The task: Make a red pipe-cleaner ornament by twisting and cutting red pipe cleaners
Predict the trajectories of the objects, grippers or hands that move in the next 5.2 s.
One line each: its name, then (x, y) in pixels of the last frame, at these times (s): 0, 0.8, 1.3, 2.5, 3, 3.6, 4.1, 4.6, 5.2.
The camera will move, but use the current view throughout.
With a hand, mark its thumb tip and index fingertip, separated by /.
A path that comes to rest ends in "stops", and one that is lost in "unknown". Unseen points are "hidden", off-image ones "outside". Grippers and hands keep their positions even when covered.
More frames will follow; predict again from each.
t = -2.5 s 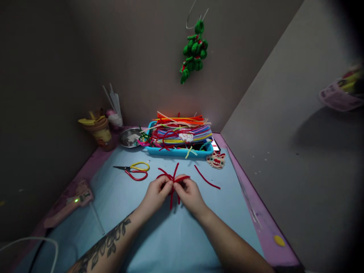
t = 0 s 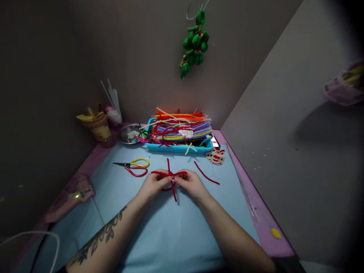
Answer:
red pipe-cleaner ornament: (172, 177) (173, 177) (175, 176) (173, 179) (180, 172) (177, 177) (176, 176) (180, 172) (174, 177)
left hand: (174, 178)/(171, 177) (176, 181)/(168, 174) (170, 177)/(171, 171) (173, 181)/(173, 184) (174, 182)/(169, 171) (167, 171)/(165, 176) (165, 170)/(164, 175) (170, 175)/(165, 165) (176, 180)/(174, 183)
right hand: (173, 179)/(175, 179) (173, 178)/(174, 178) (176, 176)/(176, 178) (171, 183)/(172, 179) (180, 171)/(182, 172) (175, 176)/(177, 177) (175, 175)/(177, 177) (179, 170)/(181, 174) (173, 177)/(177, 177)

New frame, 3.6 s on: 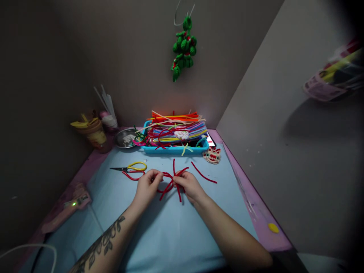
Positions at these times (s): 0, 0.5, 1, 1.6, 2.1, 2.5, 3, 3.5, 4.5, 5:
red pipe-cleaner ornament: (173, 178) (173, 177) (176, 174) (171, 179) (171, 180) (171, 180) (170, 180) (171, 180) (169, 180) (162, 174)
left hand: (164, 173)/(162, 178) (162, 172)/(161, 178) (167, 177)/(162, 168) (173, 182)/(172, 185) (174, 182)/(171, 188) (173, 181)/(170, 188) (170, 182)/(167, 186) (172, 182)/(168, 187) (170, 180)/(166, 185) (163, 174)/(160, 181)

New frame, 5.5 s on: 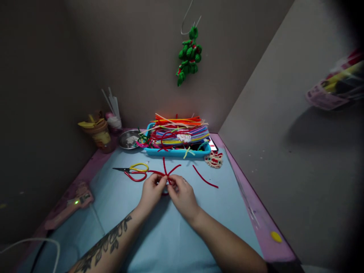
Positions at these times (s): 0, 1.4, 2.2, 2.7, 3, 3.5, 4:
red pipe-cleaner ornament: (167, 177) (159, 174) (173, 188) (174, 190) (174, 187) (164, 177) (164, 176)
left hand: (167, 176)/(166, 181) (159, 169)/(157, 176) (173, 188)/(170, 195) (173, 191)/(172, 198) (173, 189)/(172, 195) (164, 173)/(161, 179) (164, 173)/(161, 178)
right hand: (170, 185)/(167, 178) (170, 187)/(167, 184) (182, 176)/(182, 180) (185, 176)/(180, 176) (183, 176)/(181, 179) (168, 191)/(169, 193) (179, 190)/(174, 187)

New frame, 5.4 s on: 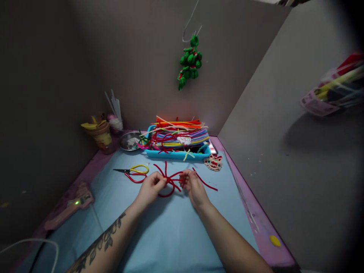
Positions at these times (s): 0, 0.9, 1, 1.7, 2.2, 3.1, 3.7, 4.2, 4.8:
red pipe-cleaner ornament: (168, 180) (168, 181) (167, 181) (169, 188) (171, 192) (169, 181) (164, 178) (165, 178) (174, 177)
left hand: (168, 180)/(164, 184) (168, 182)/(165, 182) (168, 183)/(165, 181) (168, 191)/(169, 192) (173, 195)/(170, 194) (169, 183)/(166, 182) (166, 176)/(160, 172) (166, 176)/(161, 170) (180, 192)/(176, 182)
right hand: (188, 172)/(180, 176) (173, 185)/(169, 182) (174, 185)/(170, 182) (175, 186)/(171, 188) (173, 190)/(174, 189) (172, 184)/(175, 186) (165, 188)/(164, 192) (166, 181)/(168, 177) (175, 173)/(179, 179)

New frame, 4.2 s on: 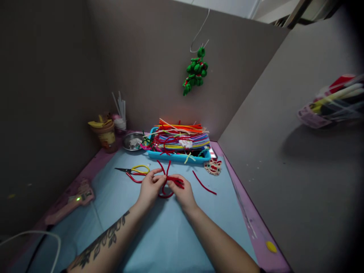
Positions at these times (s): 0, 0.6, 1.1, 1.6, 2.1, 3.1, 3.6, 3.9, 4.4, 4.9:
red pipe-cleaner ornament: (167, 179) (176, 178) (178, 178) (178, 177) (165, 177) (165, 179) (161, 178) (159, 175) (161, 176) (168, 184)
left hand: (168, 177)/(163, 171) (181, 193)/(177, 183) (184, 189)/(179, 186) (175, 183)/(173, 176) (166, 174)/(163, 176) (167, 176)/(165, 177) (163, 174)/(158, 172) (160, 171)/(155, 171) (162, 172)/(155, 169) (172, 185)/(167, 176)
right hand: (168, 182)/(169, 178) (177, 174)/(180, 181) (180, 173)/(179, 179) (178, 174)/(180, 180) (167, 187)/(170, 186) (177, 180)/(176, 182) (171, 186)/(172, 190) (169, 184)/(168, 189) (158, 192)/(161, 195) (180, 176)/(181, 181)

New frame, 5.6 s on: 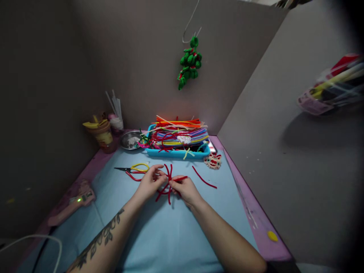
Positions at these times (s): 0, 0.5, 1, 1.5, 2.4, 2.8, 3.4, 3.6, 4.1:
red pipe-cleaner ornament: (170, 180) (175, 178) (176, 177) (178, 174) stops
left hand: (168, 177)/(164, 168) (163, 172)/(162, 174) (167, 180)/(164, 184) (177, 186)/(174, 187) stops
right hand: (167, 182)/(170, 185) (176, 173)/(177, 178) (175, 175)/(178, 179) (179, 170)/(181, 174) (180, 170)/(182, 176) (181, 169)/(183, 177) stops

